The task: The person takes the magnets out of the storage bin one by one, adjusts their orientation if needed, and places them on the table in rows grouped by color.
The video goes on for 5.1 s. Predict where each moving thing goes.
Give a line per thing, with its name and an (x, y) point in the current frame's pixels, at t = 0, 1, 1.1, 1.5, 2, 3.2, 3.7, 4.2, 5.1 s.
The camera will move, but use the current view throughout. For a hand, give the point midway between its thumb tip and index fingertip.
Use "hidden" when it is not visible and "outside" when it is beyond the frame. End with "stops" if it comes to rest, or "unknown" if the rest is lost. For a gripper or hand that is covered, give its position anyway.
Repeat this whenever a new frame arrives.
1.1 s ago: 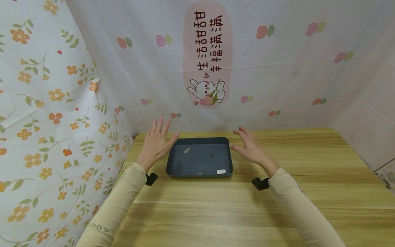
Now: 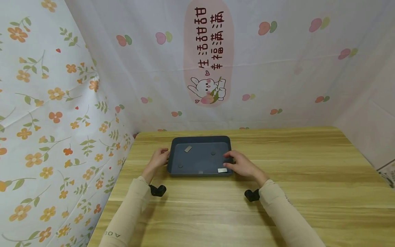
right hand: (226, 161) (224, 168) (224, 168) (224, 169) stops

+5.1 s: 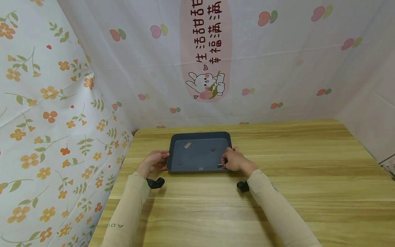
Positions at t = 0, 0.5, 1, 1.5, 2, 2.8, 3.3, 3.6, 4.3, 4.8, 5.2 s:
silver rectangular magnet: (221, 165) (221, 165) (221, 164) (220, 163) (221, 162) (222, 161) (224, 158) (226, 157) (230, 151) (232, 148) (235, 145)
right hand: (226, 168) (226, 168) (224, 167) (224, 166) (224, 166) (226, 164) (228, 161) (229, 160) (233, 155) (234, 150) (238, 147)

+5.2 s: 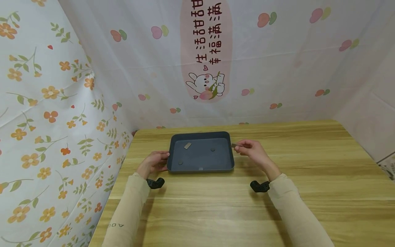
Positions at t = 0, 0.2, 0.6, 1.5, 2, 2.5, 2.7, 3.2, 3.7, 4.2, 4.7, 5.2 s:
silver rectangular magnet: (235, 145) (237, 145) (241, 144) (247, 143) (249, 142) (249, 142) (248, 143) (248, 144) (246, 144) (244, 144) stops
right hand: (238, 147) (240, 147) (243, 145) (249, 142) (250, 143) (249, 143) (248, 144) (248, 145) (247, 145) (245, 145) stops

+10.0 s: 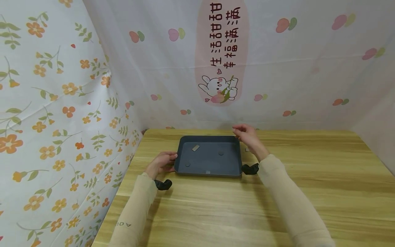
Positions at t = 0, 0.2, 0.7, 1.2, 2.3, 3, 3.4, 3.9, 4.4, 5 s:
silver rectangular magnet: (196, 148) (196, 148) (196, 148) (196, 148) (196, 148) (194, 148) (195, 149) (197, 151) (199, 153) (202, 156)
right hand: (235, 128) (230, 129) (216, 137) (210, 141) (200, 150) (197, 151) (199, 151) (198, 153) (201, 154) (206, 157)

